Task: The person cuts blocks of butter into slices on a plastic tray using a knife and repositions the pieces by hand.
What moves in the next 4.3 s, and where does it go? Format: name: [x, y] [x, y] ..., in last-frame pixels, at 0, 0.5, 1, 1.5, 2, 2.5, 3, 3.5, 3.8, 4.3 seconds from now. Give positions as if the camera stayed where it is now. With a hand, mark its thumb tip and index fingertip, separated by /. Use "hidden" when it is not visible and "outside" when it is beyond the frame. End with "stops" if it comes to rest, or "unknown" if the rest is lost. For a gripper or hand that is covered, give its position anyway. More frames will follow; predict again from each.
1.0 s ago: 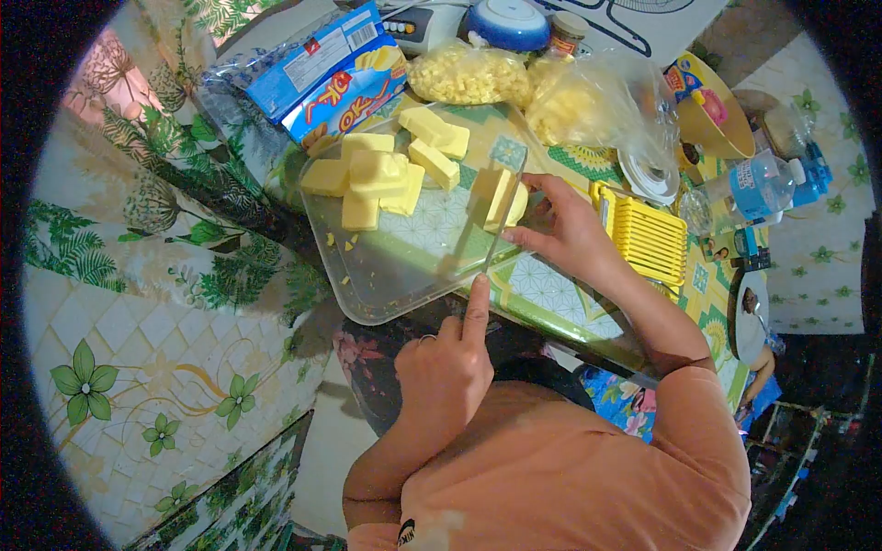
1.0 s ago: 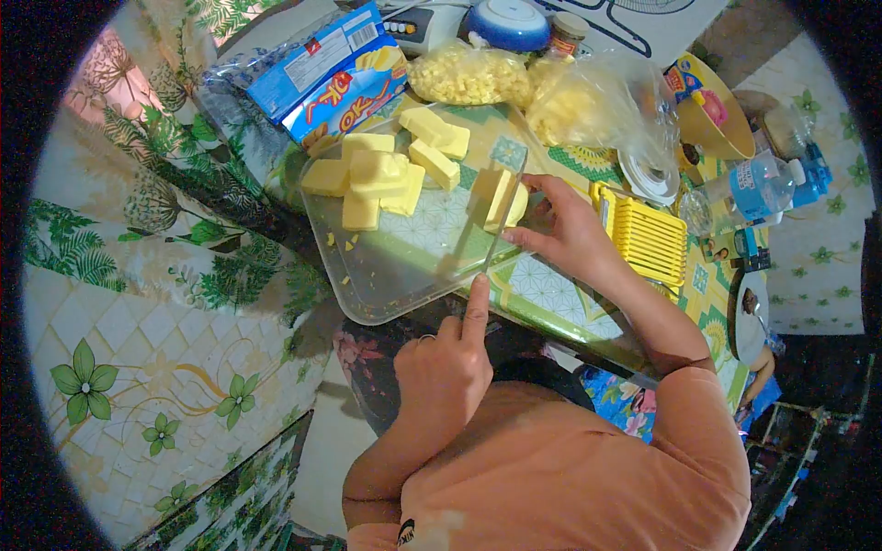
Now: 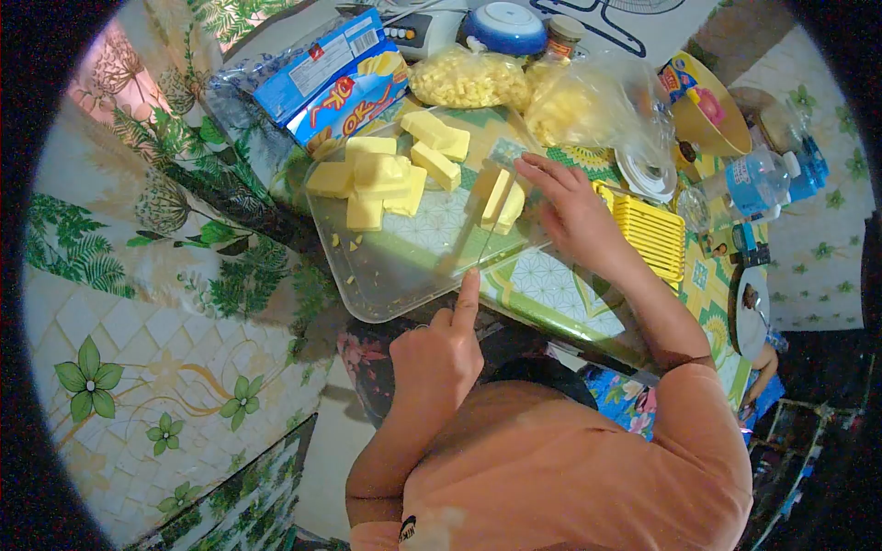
kitchen knife: [489, 231] [485, 235] [479, 234] [454, 230] [444, 223] [439, 220] [438, 219] [450, 231] [473, 238] [494, 239]
yellow butter block: [503, 202] [503, 202] [503, 202] [491, 195] [489, 192] [487, 190] [485, 188] [485, 188] [498, 182] [522, 182]
left hand: [461, 326]/[469, 272] [452, 328]/[464, 271] [447, 324]/[459, 269] [412, 294]/[431, 249] [402, 279]/[423, 237] [387, 275]/[417, 234] [388, 271]/[414, 231] [420, 283]/[431, 246] [455, 306]/[462, 263] [469, 317]/[481, 268]
right hand: [550, 212]/[522, 164] [550, 201]/[517, 169] [546, 206]/[511, 166] [542, 210]/[515, 167] [545, 200]/[516, 166] [543, 199]/[516, 172] [539, 199]/[512, 175] [516, 218]/[522, 148] [507, 183]/[531, 150] [523, 181]/[517, 176]

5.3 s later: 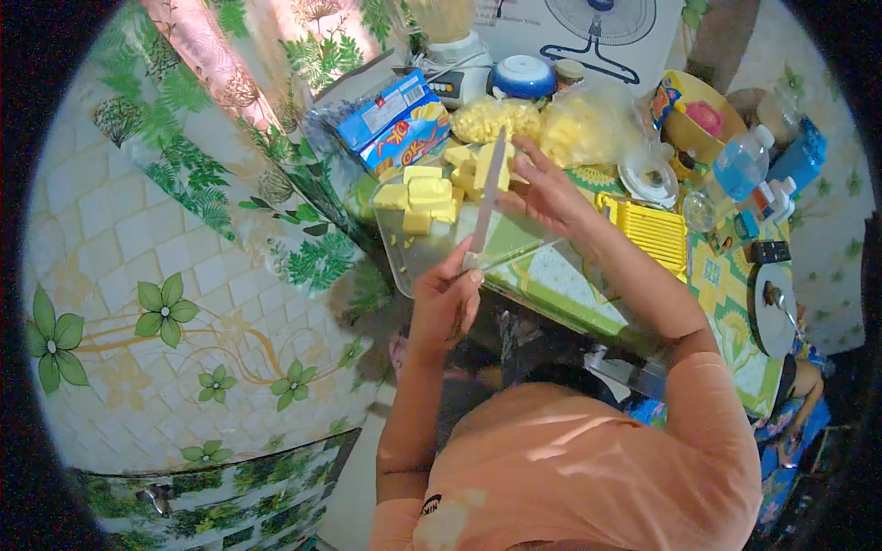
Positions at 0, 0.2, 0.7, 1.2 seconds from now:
kitchen knife: [484, 218] [484, 215] [426, 208] [418, 201]
left hand: [476, 276]/[472, 241] [478, 276]/[475, 241] [428, 261]/[420, 224] [405, 239]/[393, 227]
right hand: [516, 157]/[508, 144] [507, 147]/[483, 138] [489, 181]/[498, 133] [493, 178]/[499, 142]

